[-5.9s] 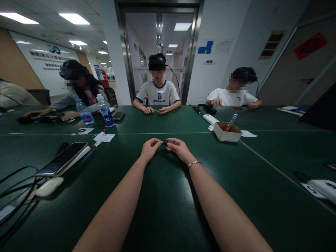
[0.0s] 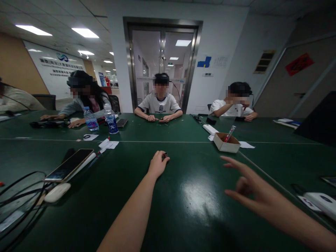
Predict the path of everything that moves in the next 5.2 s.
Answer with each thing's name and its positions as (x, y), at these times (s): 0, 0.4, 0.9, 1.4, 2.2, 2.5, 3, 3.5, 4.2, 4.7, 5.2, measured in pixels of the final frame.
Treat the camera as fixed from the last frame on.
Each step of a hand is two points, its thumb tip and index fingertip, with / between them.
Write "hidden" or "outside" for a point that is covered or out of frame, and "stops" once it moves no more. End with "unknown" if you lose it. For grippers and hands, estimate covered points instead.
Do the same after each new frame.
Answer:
left hand: (169, 158)/(168, 155) (162, 150)/(162, 147) (167, 150)/(166, 149) (163, 151)/(163, 148) (162, 151)/(162, 147) (162, 151)/(162, 147) (163, 150)/(163, 147) (162, 150)/(162, 148) (163, 148)/(163, 151) (164, 150)/(164, 150) (164, 150)/(163, 148)
right hand: (230, 190)/(228, 161) (167, 148)/(166, 148) (168, 151)/(170, 147) stops

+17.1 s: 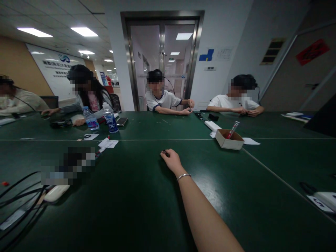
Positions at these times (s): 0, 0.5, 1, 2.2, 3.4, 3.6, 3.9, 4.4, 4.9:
right hand: (161, 154)/(161, 154) (162, 153)/(162, 154) (161, 154)/(162, 155) (164, 151)/(163, 148) (166, 154)/(166, 147) (166, 153)/(166, 147) (167, 154)/(166, 147) (167, 152)/(166, 146) (169, 147)/(169, 146)

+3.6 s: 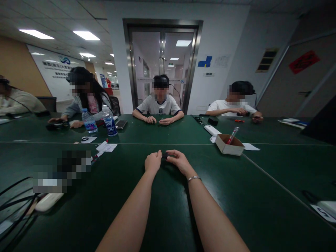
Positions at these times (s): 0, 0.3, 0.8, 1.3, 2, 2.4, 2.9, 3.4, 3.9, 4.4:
left hand: (161, 151)/(162, 161) (160, 150)/(162, 161) (160, 150)/(162, 161) (165, 153)/(164, 151) (160, 151)/(159, 160) (161, 151)/(161, 161) (166, 154)/(165, 154) (165, 153)/(163, 161) (165, 155)/(164, 155) (163, 153)/(162, 158)
right hand: (167, 159)/(167, 152) (167, 159)/(166, 152) (167, 157)/(167, 152) (169, 153)/(169, 151) (167, 160)/(167, 154) (167, 158)/(167, 154) (170, 152)/(170, 153) (169, 155)/(169, 153) (169, 154)/(170, 153) (167, 156)/(168, 153)

